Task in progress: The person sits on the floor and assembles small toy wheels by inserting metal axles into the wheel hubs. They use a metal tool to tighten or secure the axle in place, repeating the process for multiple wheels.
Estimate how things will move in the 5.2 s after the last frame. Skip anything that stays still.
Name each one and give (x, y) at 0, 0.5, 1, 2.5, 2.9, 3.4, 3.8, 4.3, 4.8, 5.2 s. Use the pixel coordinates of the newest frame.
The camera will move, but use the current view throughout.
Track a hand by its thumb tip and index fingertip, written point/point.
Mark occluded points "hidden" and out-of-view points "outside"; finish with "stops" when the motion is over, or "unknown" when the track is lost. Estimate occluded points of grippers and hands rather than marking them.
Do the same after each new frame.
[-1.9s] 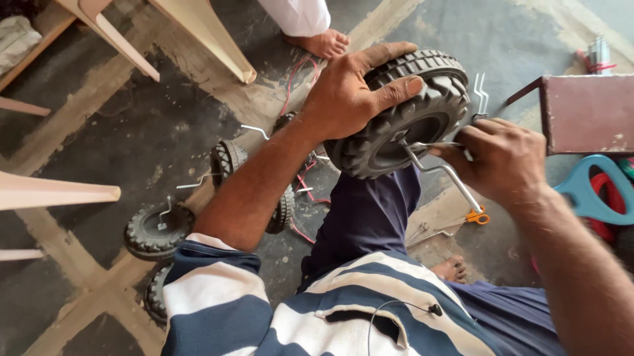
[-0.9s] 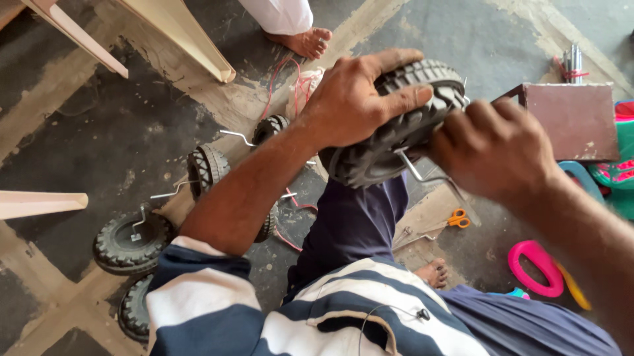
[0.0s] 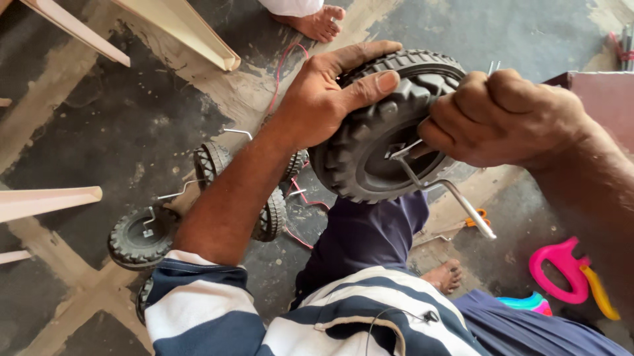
black toy wheel with bent axle: (388, 129) (386, 109) (260, 93) (199, 160) (180, 165) stops
bent metal axle: hidden hidden hidden (540, 117) (540, 117) (533, 124) (626, 187) outside outside outside
small metal wrench: (408, 149) (406, 123) hidden hidden hidden hidden hidden hidden hidden hidden
left hand: (394, 81)/(400, 48) (380, 57)/(381, 34) (263, 85)/(227, 50) (231, 150)/(216, 141) (464, 169)/(465, 149) (451, 185)/(452, 167) (460, 175)/(455, 155) (430, 189)/(432, 185) (426, 189)/(427, 186) (423, 186)/(424, 184)
right hand: (440, 99)/(464, 112) (421, 113)/(445, 96) (448, 163)/(461, 151) (392, 218)/(398, 213) (410, 187)/(416, 179) (425, 180)/(435, 176) (437, 199)/(424, 200) (428, 232)/(426, 228) (427, 230)/(420, 224) (415, 233)/(422, 224)

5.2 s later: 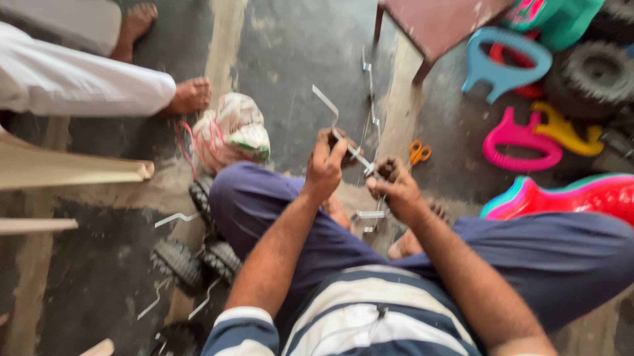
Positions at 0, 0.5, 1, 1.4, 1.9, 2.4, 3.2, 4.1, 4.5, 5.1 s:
black toy wheel: (594, 79) (594, 79) (594, 79) (594, 79) (594, 79) (594, 79) (594, 79) (568, 82) (441, 91) (397, 148)
bent metal axle: (357, 155) (330, 154) (342, 154) (332, 149) (316, 147) (309, 138) (351, 44) outside (372, 9) (459, 126)
left hand: (342, 141)/(343, 139) (339, 143)/(341, 139) (338, 143)/(339, 139) (326, 139)/(327, 134) (300, 138)/(299, 133) (287, 130)/(286, 125) (319, 123)/(316, 124) (332, 133)/(330, 138) (345, 121)/(342, 130) (389, 159)/(398, 150)
right hand: (376, 180)/(379, 167) (375, 175)/(377, 169) (380, 171)/(375, 173) (379, 177)/(370, 182) (393, 203)/(392, 200) (381, 192)/(379, 191) (412, 185)/(418, 177) (520, 115)/(561, 100) (421, 121)/(433, 102) (423, 135)/(406, 147)

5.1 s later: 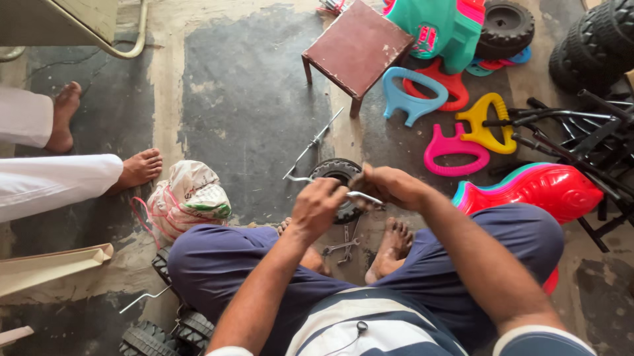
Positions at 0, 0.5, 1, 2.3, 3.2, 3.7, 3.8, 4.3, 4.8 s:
black toy wheel: (339, 186) (339, 186) (337, 184) (309, 190) (303, 168) (304, 174) (308, 172) (314, 196) (327, 181)
bent metal axle: (337, 191) (390, 137) (373, 133) (392, 194) (369, 186) (377, 171) (376, 174) (395, 167) (388, 179)
left hand: (339, 200)/(344, 190) (318, 191)/(290, 182) (329, 195)/(304, 202) (329, 181)/(294, 152) (333, 167)/(288, 153) (336, 171)/(297, 153) (340, 169)/(302, 149) (325, 189)/(306, 152) (359, 189)/(319, 154)
right hand: (365, 172)/(353, 185) (397, 178)/(393, 176) (382, 167)/(382, 169) (438, 215)/(437, 215) (382, 207)/(392, 208) (397, 196)/(404, 193) (398, 199)/(408, 196) (424, 164)/(427, 163) (416, 201)/(417, 193)

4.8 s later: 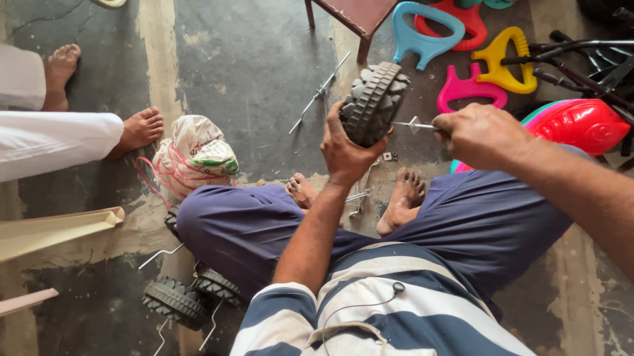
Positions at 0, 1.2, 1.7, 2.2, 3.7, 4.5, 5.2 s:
black toy wheel: (373, 104) (407, 129) (407, 116) (409, 121) (295, 113) (319, 104) (342, 113)
bent metal axle: (416, 125) (456, 126) (429, 129) (441, 130) (323, 100) (342, 89) (373, 99)
square metal washer: (387, 156) (387, 156) (387, 156) (387, 156) (387, 156) (410, 122) (435, 83)
left hand: (385, 135)/(343, 98) (405, 149)/(374, 108) (409, 142)/(368, 104) (389, 139)/(370, 110) (302, 133)/(291, 121) (291, 126)/(302, 114) (314, 129)/(326, 110)
right hand: (447, 146)/(447, 138) (486, 122)/(480, 117) (436, 136)/(436, 134) (483, 106)/(479, 86) (425, 87)/(440, 71) (388, 171)/(386, 166) (443, 83)/(441, 69)

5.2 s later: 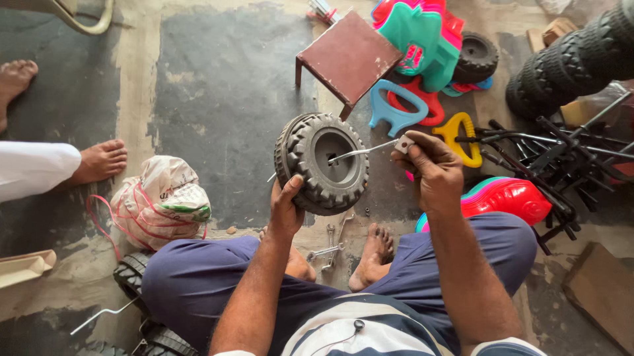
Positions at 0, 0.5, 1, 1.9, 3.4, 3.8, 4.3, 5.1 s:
black toy wheel: (322, 163) (327, 169) (329, 173) (345, 182) (304, 171) (305, 164) (312, 167) (341, 187)
bent metal axle: (352, 153) (358, 162) (358, 167) (375, 185) (333, 158) (333, 158) (339, 158) (378, 177)
square metal washer: (404, 144) (413, 152) (411, 162) (355, 184) (314, 167) (316, 169) (323, 167) (355, 180)
small metal nut: (368, 211) (368, 211) (368, 211) (368, 211) (368, 211) (378, 183) (393, 141) (370, 178)
left hand: (296, 177)/(305, 158) (300, 182)/(309, 161) (302, 187)/(312, 166) (305, 191)/(327, 173) (286, 192)/(282, 171) (289, 185)/(284, 175) (295, 184)/(295, 167) (310, 197)/(323, 178)
right hand: (413, 146)/(411, 134) (410, 167)/(419, 155) (417, 162)/(420, 149) (358, 196)/(364, 175) (367, 176)/(371, 170) (360, 210)/(361, 208) (398, 145)/(401, 136) (361, 187)/(372, 172)

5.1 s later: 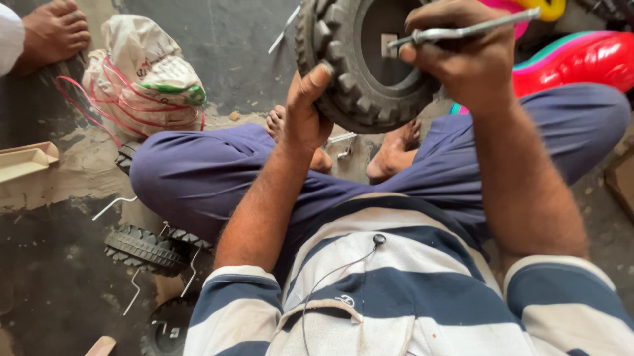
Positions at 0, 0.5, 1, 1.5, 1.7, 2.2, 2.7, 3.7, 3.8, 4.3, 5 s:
black toy wheel: (369, 54) (373, 44) (370, 45) (370, 50) (373, 47) (372, 42) (372, 39) (143, 134) (69, 171) (55, 199) (60, 189)
bent metal axle: (428, 36) (422, 36) (420, 46) (417, 54) (422, 52) (423, 54) (424, 52) (229, 106) (170, 155) (140, 200) (142, 193)
small metal wrench: hidden hidden hidden hidden hidden hidden hidden hidden hidden (263, 56) (149, 124)
square metal washer: (389, 45) (390, 45) (385, 49) (384, 55) (390, 49) (389, 51) (389, 47) (176, 107) (112, 159) (98, 204) (101, 196)
small metal nut: (414, 39) (386, 46) (384, 52) (386, 57) (389, 52) (386, 53) (389, 49) hidden hidden hidden hidden
left hand: (321, 70)/(342, 41) (320, 68)/(347, 37) (319, 75)/(343, 44) (320, 79)/(344, 44) (326, 80)/(347, 41) (321, 79)/(343, 36) (320, 78)/(341, 40) (122, 188)/(71, 128) (46, 231)/(4, 164) (32, 255)/(27, 168) (29, 251)/(28, 149)
right hand: (399, 52)/(420, 27) (433, 31)/(439, 12) (409, 53)/(428, 25) (394, 64)/(424, 34) (387, 61)/(436, 23) (385, 75)/(426, 40) (393, 59)/(435, 30) (323, 94)/(328, 88) (339, 128)/(344, 126) (292, 59)/(264, 57) (164, 107)/(145, 107)

